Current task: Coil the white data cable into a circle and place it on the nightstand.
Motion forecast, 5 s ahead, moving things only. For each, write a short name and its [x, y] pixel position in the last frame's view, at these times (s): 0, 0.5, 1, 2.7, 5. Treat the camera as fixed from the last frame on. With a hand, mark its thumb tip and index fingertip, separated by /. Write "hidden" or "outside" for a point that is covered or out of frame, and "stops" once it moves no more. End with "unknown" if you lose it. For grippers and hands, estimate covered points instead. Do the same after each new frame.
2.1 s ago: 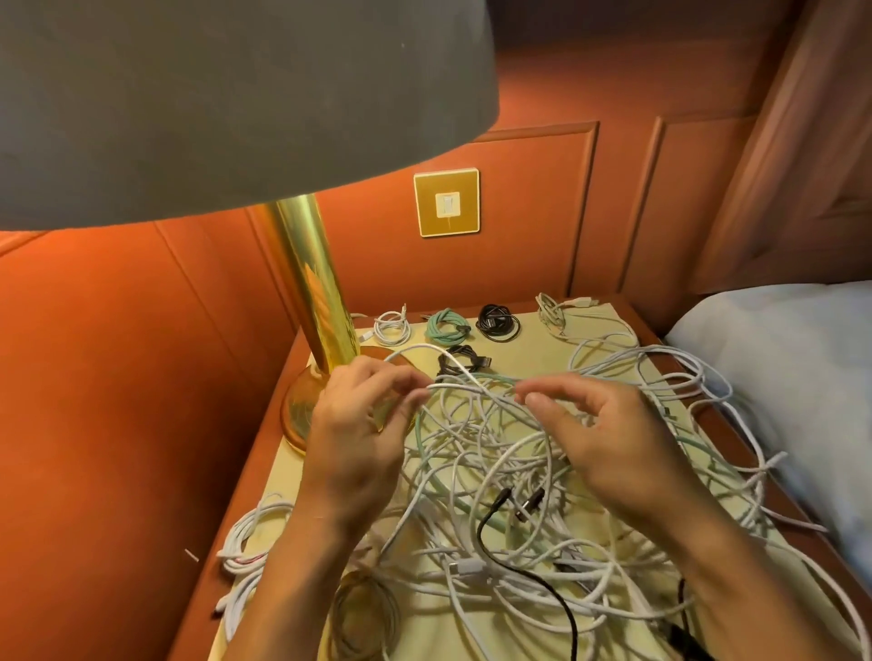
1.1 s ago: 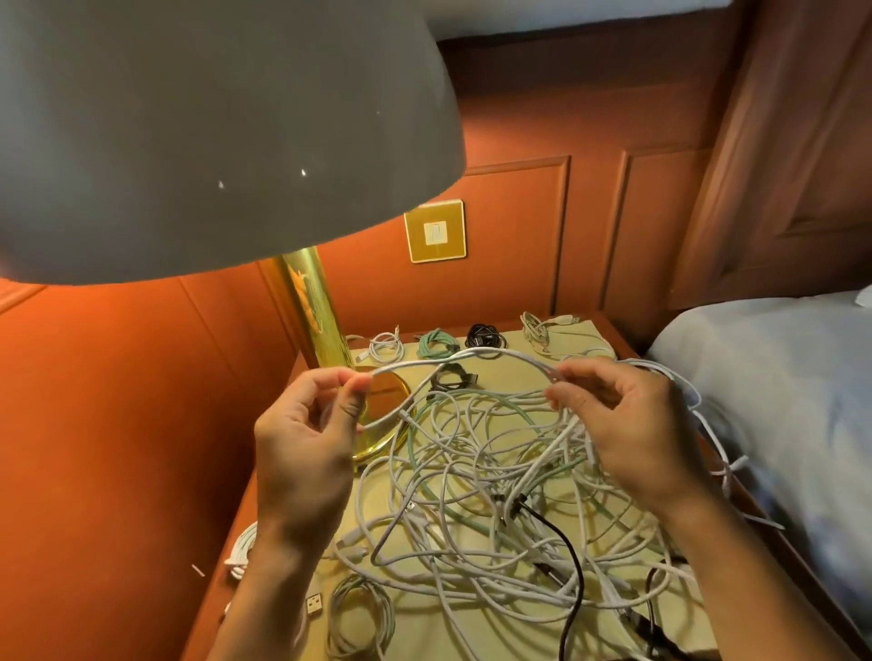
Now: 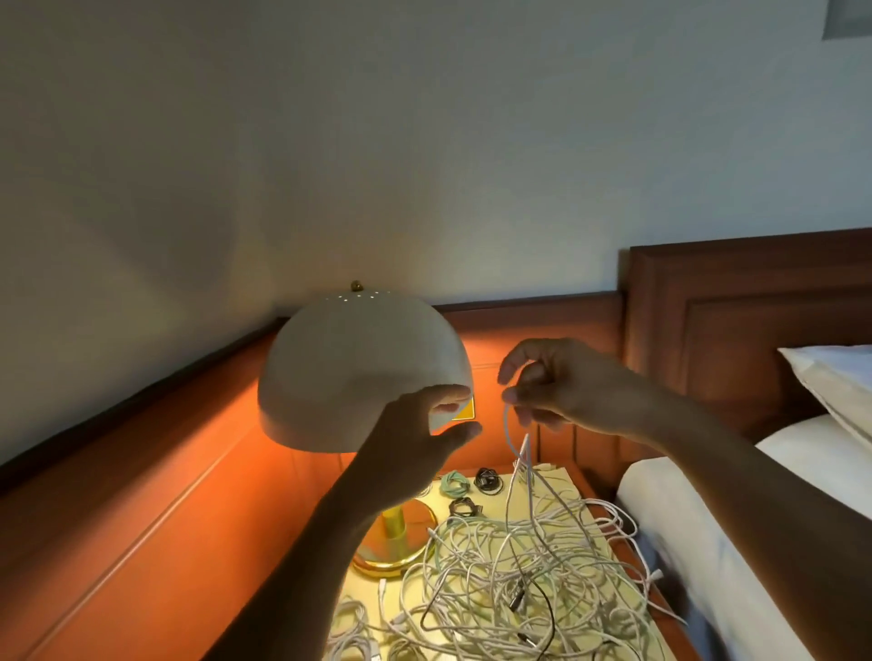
white data cable: [518, 443] [473, 403] [459, 467] [470, 515] hidden
left hand: [481, 427]/[472, 394] [464, 437]/[467, 436] [466, 439]/[454, 447] unknown
right hand: [503, 396]/[504, 389] [538, 387]/[537, 387] [480, 499]/[468, 508] [594, 550]/[636, 594] unknown

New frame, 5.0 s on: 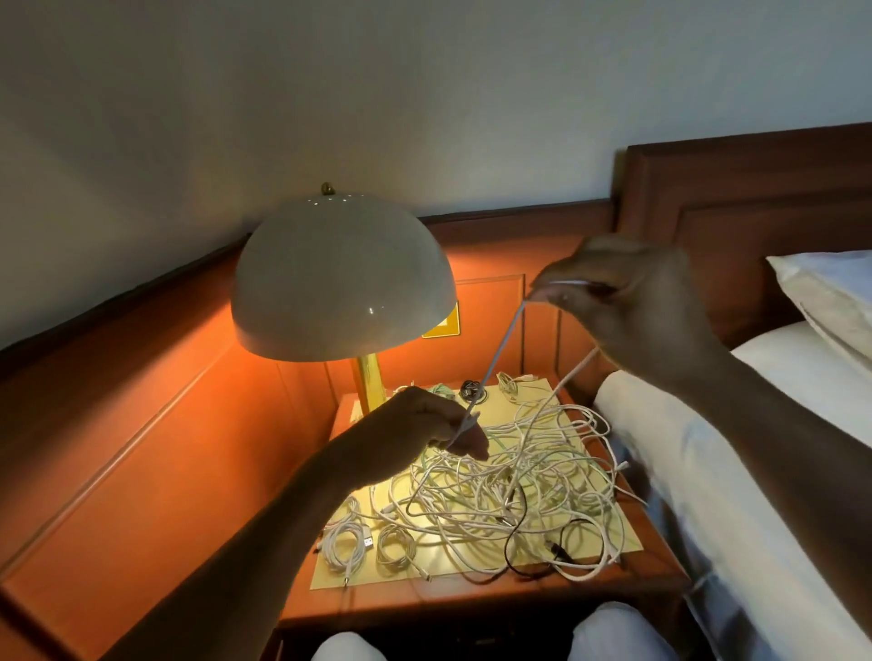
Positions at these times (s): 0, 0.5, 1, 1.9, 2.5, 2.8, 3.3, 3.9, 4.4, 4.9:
white data cable: hidden [436, 395] [419, 433] [446, 432] [422, 412] [436, 436] [449, 446] [406, 419] [438, 436] [451, 437]

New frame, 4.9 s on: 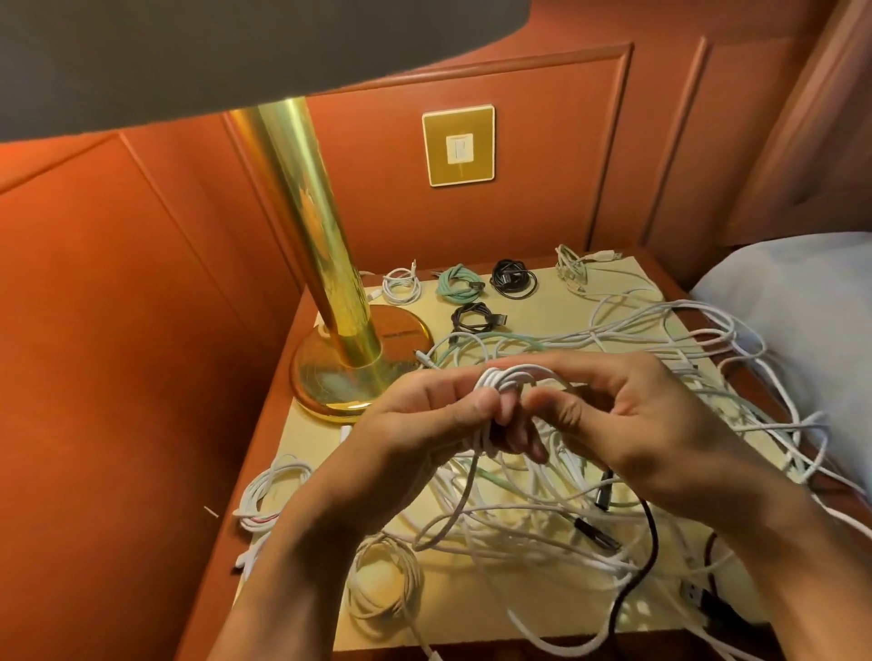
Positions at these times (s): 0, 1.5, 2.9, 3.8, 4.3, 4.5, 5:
white data cable: [501, 384] [512, 367] [506, 377] [513, 369] [499, 365] [491, 360] [519, 384]
left hand: [500, 398]/[523, 427] [496, 376]/[521, 398] [478, 353]/[499, 387] [487, 356]/[506, 357] [483, 363]/[491, 356] [464, 353]/[469, 345] [486, 375]/[505, 386]
right hand: [528, 399]/[488, 378] [532, 370]/[510, 355] [560, 372]/[532, 356] [565, 347]/[518, 367] [561, 367]/[545, 345] [586, 340]/[571, 327] [563, 380]/[542, 372]

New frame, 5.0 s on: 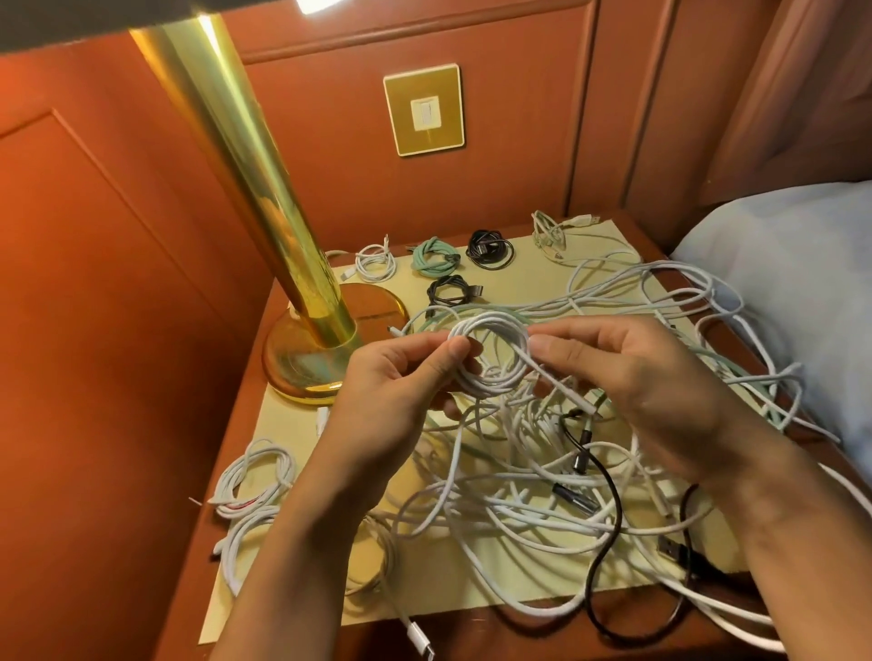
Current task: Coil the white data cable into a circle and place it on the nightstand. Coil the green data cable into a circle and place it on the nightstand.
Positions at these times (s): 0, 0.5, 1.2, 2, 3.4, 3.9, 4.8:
white data cable: [489, 353] [544, 284] [505, 279] stops
green data cable: [497, 311] [497, 311] [497, 311] [442, 270] [478, 303] [471, 288] outside
left hand: [456, 346]/[476, 356] [414, 351]/[419, 339] [398, 371]/[401, 355] [408, 319]/[383, 269] [416, 323]/[416, 303] [379, 301]/[401, 337] [354, 263]/[396, 263]
right hand: [533, 346]/[513, 339] [560, 277]/[560, 284] [520, 259]/[519, 273] [497, 266]/[489, 260] [542, 335]/[517, 299] [560, 304]/[555, 294] outside

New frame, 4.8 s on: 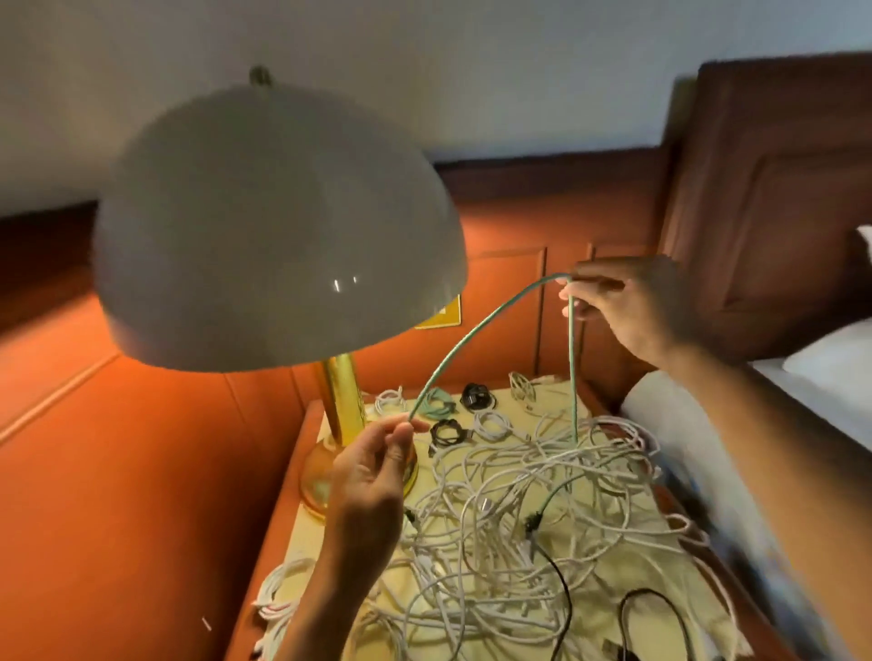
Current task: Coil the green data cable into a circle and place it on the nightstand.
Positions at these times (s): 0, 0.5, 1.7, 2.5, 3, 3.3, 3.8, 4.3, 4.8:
green data cable: [525, 292] [600, 72] [456, 317] [462, 444] [477, 506] [488, 489] [489, 481] [446, 462] [429, 469]
left hand: [405, 427]/[427, 428] [427, 357]/[446, 354] [391, 339]/[423, 363] [431, 415]/[450, 386] [444, 457]/[464, 435] [463, 471]/[478, 471] [462, 509]/[488, 530] [417, 450]/[435, 439] [368, 441]/[383, 415]
right hand: [568, 285]/[559, 279] [647, 37]/[621, 38] [506, 307]/[498, 332] [481, 478]/[470, 479] [490, 517]/[487, 520] [503, 489]/[498, 478] [510, 460]/[509, 446] [477, 486]/[470, 497] [474, 512]/[471, 507]

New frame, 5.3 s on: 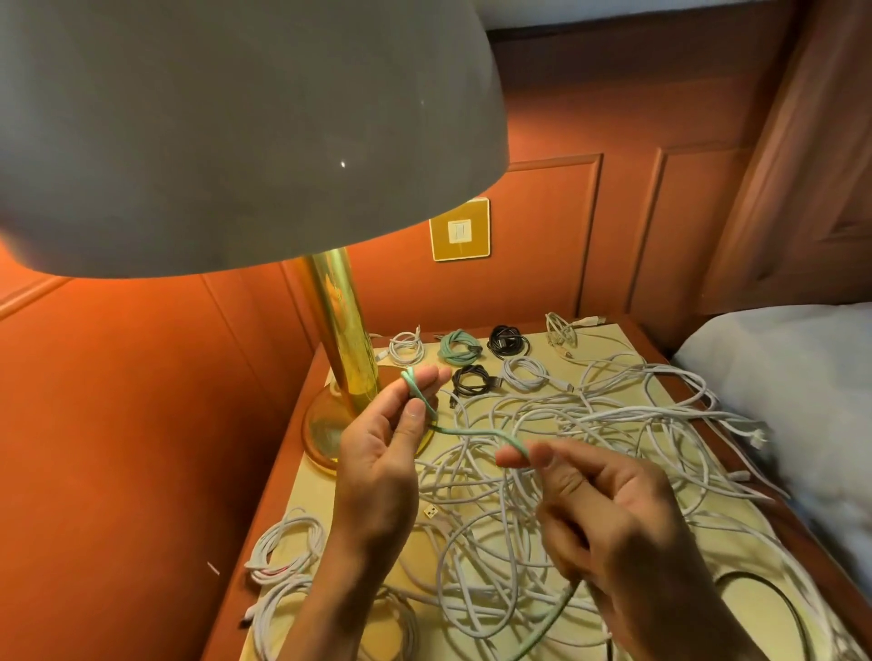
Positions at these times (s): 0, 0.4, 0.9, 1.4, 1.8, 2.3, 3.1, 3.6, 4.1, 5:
green data cable: [450, 428] [497, 445] [500, 453] [445, 411] [450, 413] [527, 475] [444, 422] [448, 418] [490, 459] [443, 410]
left hand: [418, 399]/[434, 366] [476, 454]/[504, 466] [501, 476]/[514, 476] [430, 411]/[455, 378] [444, 427]/[463, 386] [501, 472]/[545, 492] [426, 424]/[465, 378] [427, 426]/[453, 385] [474, 493]/[511, 461] [432, 415]/[449, 370]
right hand: [526, 453]/[499, 459] [532, 432]/[530, 418] [559, 408]/[559, 397] [499, 493]/[509, 505] [487, 522]/[497, 537] [550, 468]/[559, 442] [499, 477]/[496, 487] [493, 497]/[504, 516] [536, 477]/[543, 463] [529, 469]/[510, 454]

